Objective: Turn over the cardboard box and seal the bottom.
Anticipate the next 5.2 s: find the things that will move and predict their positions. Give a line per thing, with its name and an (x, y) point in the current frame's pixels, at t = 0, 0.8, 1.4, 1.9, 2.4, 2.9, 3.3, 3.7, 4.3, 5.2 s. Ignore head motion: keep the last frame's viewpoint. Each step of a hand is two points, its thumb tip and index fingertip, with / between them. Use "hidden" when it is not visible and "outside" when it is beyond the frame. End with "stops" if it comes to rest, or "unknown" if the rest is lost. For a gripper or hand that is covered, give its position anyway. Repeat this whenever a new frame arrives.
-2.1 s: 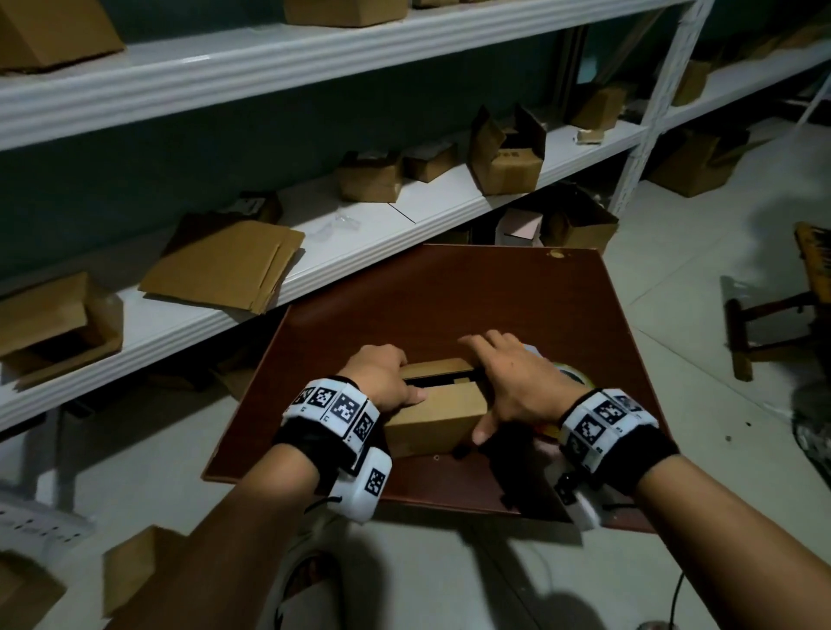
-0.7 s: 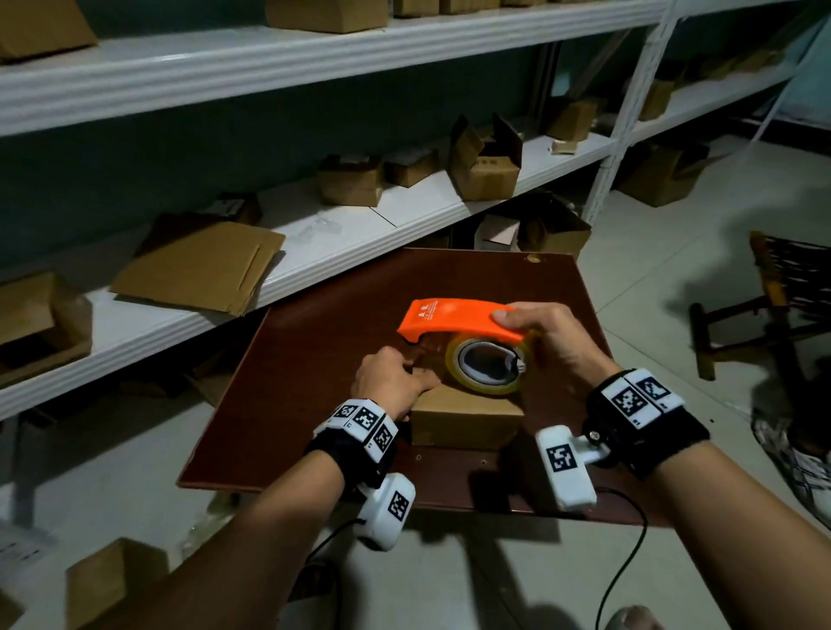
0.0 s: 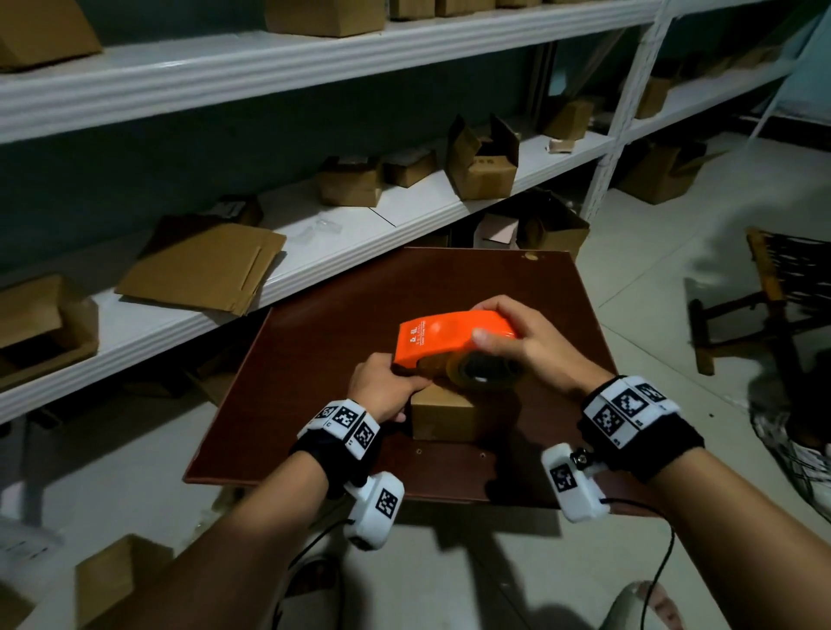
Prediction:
left hand: (429, 379)/(422, 380) (406, 363)/(410, 356) (399, 377)/(408, 371) (376, 369)/(387, 372) (340, 377)/(345, 385) (362, 372)/(364, 383) (368, 366)/(373, 374) (369, 369)/(365, 373) (378, 389)/(377, 398) (389, 409)/(396, 408)
right hand: (469, 339)/(470, 315) (481, 361)/(468, 314) (482, 379)/(487, 341) (482, 377)/(486, 346) (486, 376)/(489, 345) (493, 374)/(492, 340) (491, 374)/(491, 339) (490, 374)/(491, 339) (480, 368)/(490, 345) (476, 369)/(486, 344)

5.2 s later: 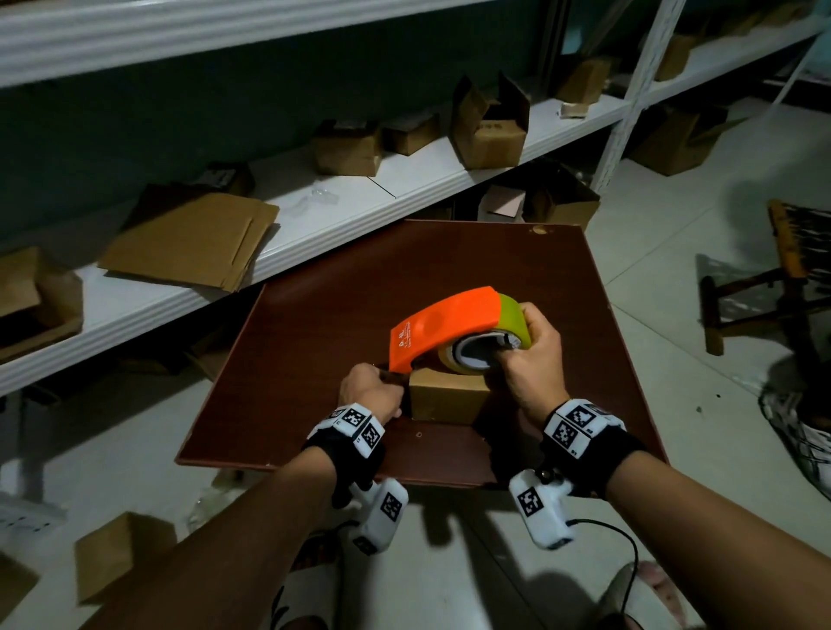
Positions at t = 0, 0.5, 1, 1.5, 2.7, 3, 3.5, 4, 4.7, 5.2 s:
small brown cardboard box: (453, 388) (453, 388) (452, 387) (454, 387) (466, 384) (473, 385) (478, 382) (475, 378) stops
orange tape dispenser with tape roll: (461, 330) (461, 328) (461, 329) (459, 328) (461, 326) (473, 330) (492, 333) (516, 333) stops
left hand: (389, 390)/(395, 390) (401, 400)/(388, 397) (416, 403)/(423, 384) (461, 374)/(454, 366) (468, 377)/(458, 373) (464, 373)/(436, 329) (462, 369)/(438, 328) (462, 372)/(437, 331) (468, 380)/(439, 331) (468, 384)/(440, 331)
right hand: (480, 351)/(493, 325) (482, 348)/(492, 325) (480, 346)/(491, 325) (479, 346)/(490, 324) (451, 304)/(479, 314) (463, 306)/(487, 316) (482, 308)/(505, 319) (518, 309)/(530, 319) (509, 310)/(531, 315) (499, 312)/(524, 315)

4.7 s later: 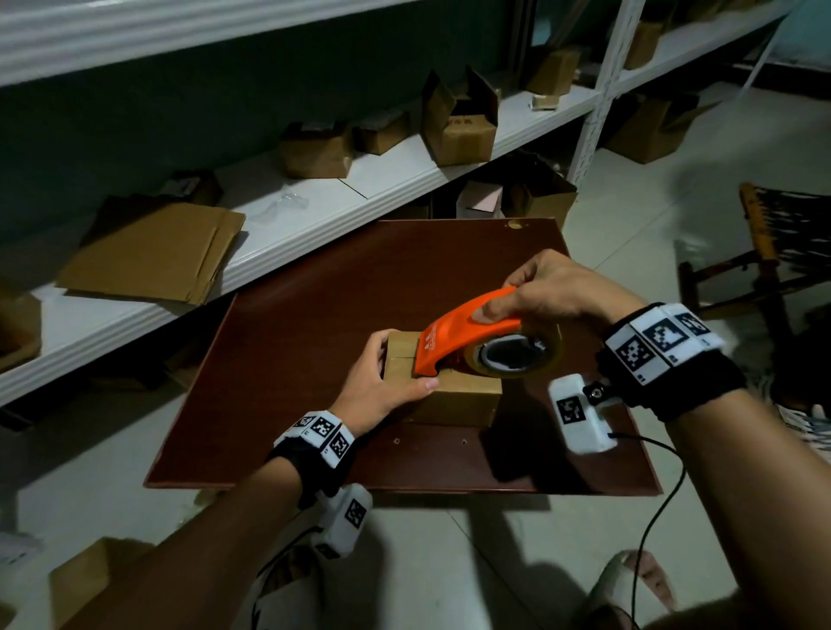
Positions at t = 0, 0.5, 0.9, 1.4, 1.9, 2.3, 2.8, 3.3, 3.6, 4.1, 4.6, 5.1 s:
small brown cardboard box: (443, 382) (443, 381) (444, 380) (444, 379) (444, 378) (441, 377) (420, 378) stops
orange tape dispenser with tape roll: (488, 333) (487, 331) (488, 331) (487, 330) (487, 329) (481, 328) (456, 328) (455, 328) (452, 330) (453, 331) (481, 327) (494, 330)
left hand: (439, 384)/(410, 335) (439, 388)/(411, 334) (413, 335)/(407, 336) (401, 329)/(404, 338) (404, 330)/(392, 337) (405, 331)/(397, 340) (386, 328)/(372, 336) (439, 394)/(401, 311) (441, 395)/(410, 330) (443, 383)/(408, 335) (442, 385)/(405, 329) (444, 386)/(405, 329)
right hand: (474, 311)/(499, 315) (464, 314)/(490, 315) (463, 314)/(489, 312) (463, 315)/(493, 316) (464, 310)/(484, 313) (461, 309)/(484, 313) (434, 309)/(463, 314) (427, 308)/(460, 314) (421, 309)/(448, 307) (433, 311)/(465, 323) (466, 304)/(495, 312) (472, 312)/(500, 318)

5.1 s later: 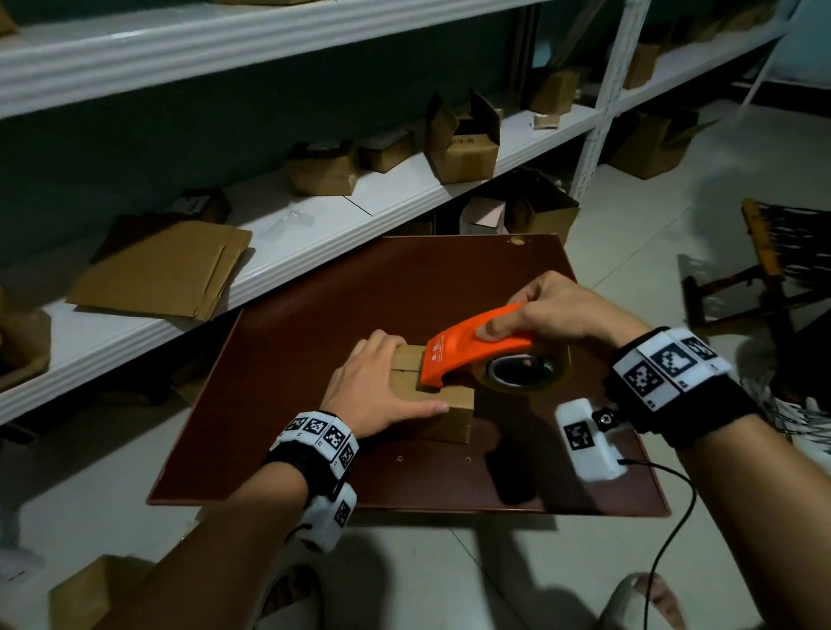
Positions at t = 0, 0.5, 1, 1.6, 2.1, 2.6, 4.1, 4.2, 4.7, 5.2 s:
small brown cardboard box: (421, 395) (422, 395) (424, 391) (421, 391) (421, 389) (418, 390) (404, 380) stops
orange tape dispenser with tape roll: (497, 348) (492, 347) (493, 347) (491, 349) (492, 349) (490, 349) (507, 348) (507, 350) (520, 350) (517, 354)
left hand: (447, 403)/(408, 346) (449, 397)/(409, 348) (404, 350)/(369, 336) (413, 343)/(385, 368) (403, 343)/(364, 347) (413, 369)/(412, 323) (465, 395)/(409, 315) stops
right hand: (475, 330)/(503, 336) (458, 332)/(491, 337) (460, 331)/(490, 335) (461, 327)/(496, 337) (463, 328)/(488, 336) (465, 327)/(487, 332) (486, 329)/(516, 335) (487, 330)/(515, 334) (495, 334)/(524, 338) (484, 335)/(513, 334)

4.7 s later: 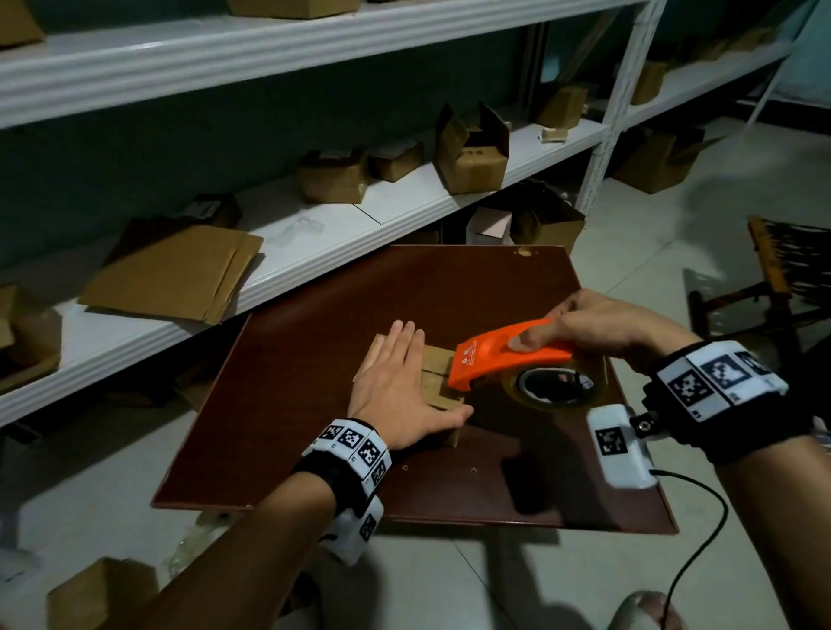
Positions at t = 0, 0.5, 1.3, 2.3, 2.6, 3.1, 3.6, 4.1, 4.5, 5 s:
small brown cardboard box: (410, 390) (411, 390) (409, 384) (368, 383) stops
orange tape dispenser with tape roll: (530, 362) (526, 366) (524, 369) (477, 378) (475, 380) (477, 379) (476, 377) (482, 374) (523, 371) (547, 376)
left hand: (473, 406)/(419, 325) (472, 407)/(421, 326) (483, 413)/(456, 333) (433, 396)/(412, 337) (441, 406)/(413, 337) (431, 402)/(414, 334) (429, 402)/(414, 334) (429, 402)/(412, 333) (434, 390)/(411, 331) (435, 387)/(411, 330)
right hand: (506, 345)/(533, 351) (493, 347)/(522, 346) (492, 349)/(528, 345) (463, 360)/(488, 360) (454, 361)/(484, 368) (449, 363)/(481, 358) (452, 362)/(482, 359) (460, 359)/(490, 361) (499, 355)/(538, 336) (518, 359)/(556, 342)

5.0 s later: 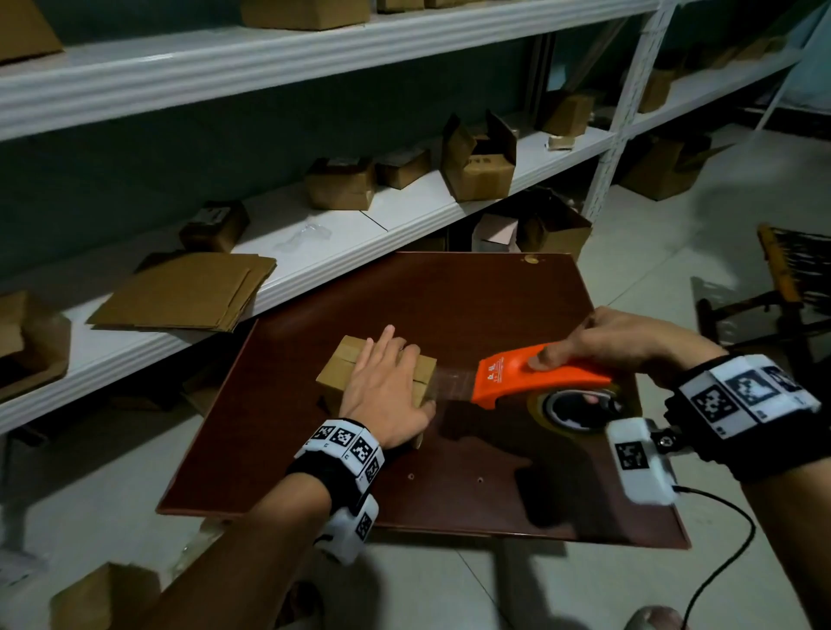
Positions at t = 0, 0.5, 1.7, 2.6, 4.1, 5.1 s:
small brown cardboard box: (375, 388) (376, 389) (377, 387) (377, 388) (390, 386) (420, 374)
orange tape dispenser with tape roll: (556, 386) (550, 397) (495, 421) (512, 432) (520, 407) (520, 407)
left hand: (441, 396)/(417, 338) (444, 386)/(419, 341) (440, 387)/(417, 341) (444, 377)/(416, 345) (456, 396)/(438, 351) (432, 422)/(422, 330)
right hand: (527, 370)/(565, 351) (517, 383)/(557, 353) (482, 390)/(523, 373) (510, 391)/(529, 388) (448, 405)/(457, 395) (442, 424)/(466, 410)

